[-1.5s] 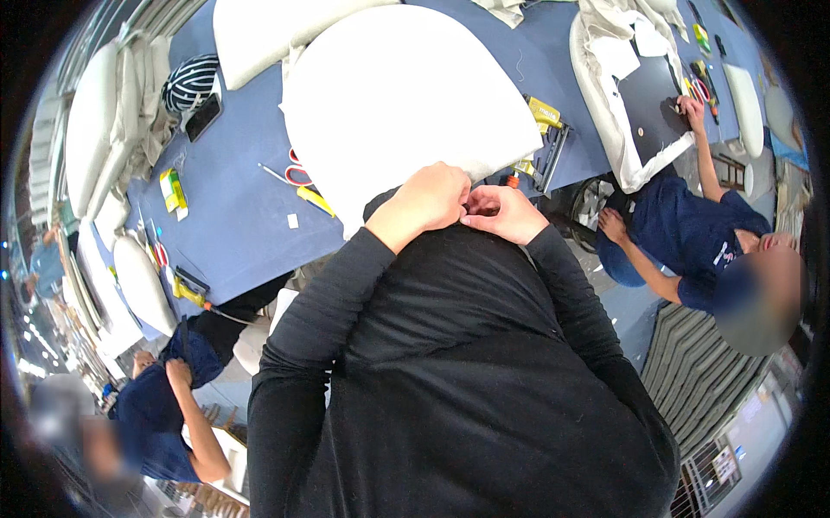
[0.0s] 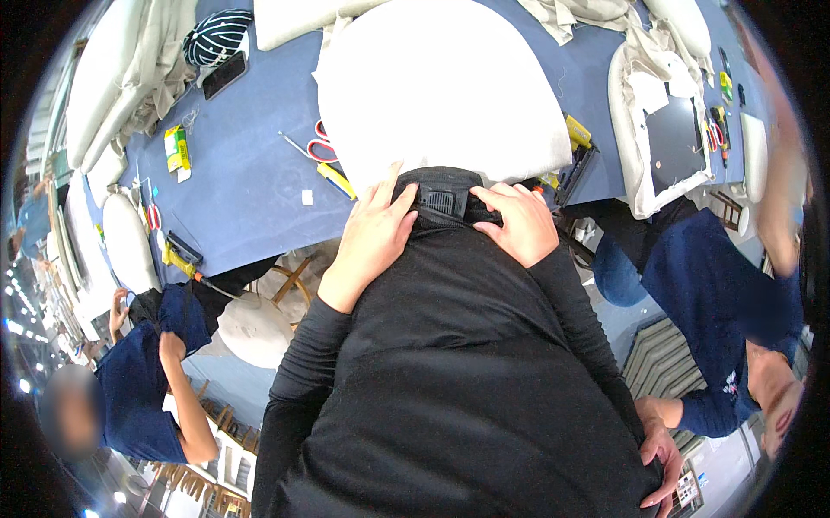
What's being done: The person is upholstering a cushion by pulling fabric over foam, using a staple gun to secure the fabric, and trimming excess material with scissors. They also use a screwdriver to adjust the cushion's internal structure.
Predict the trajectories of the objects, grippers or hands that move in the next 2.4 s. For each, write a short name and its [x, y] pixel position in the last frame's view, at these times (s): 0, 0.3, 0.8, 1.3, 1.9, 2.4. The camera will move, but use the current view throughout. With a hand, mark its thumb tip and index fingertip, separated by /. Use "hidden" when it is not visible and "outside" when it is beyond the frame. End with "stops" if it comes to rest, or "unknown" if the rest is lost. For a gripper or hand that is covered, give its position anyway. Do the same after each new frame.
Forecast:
left hand: [414, 219]/[414, 189] [423, 220]/[419, 196] [409, 235]/[413, 204] [421, 225]/[450, 186] [417, 231]/[455, 197] [407, 230]/[430, 189]
right hand: [482, 228]/[477, 193] [488, 230]/[484, 191] [467, 227]/[467, 183] [477, 222]/[469, 182] [481, 223]/[472, 196] [475, 223]/[448, 180]

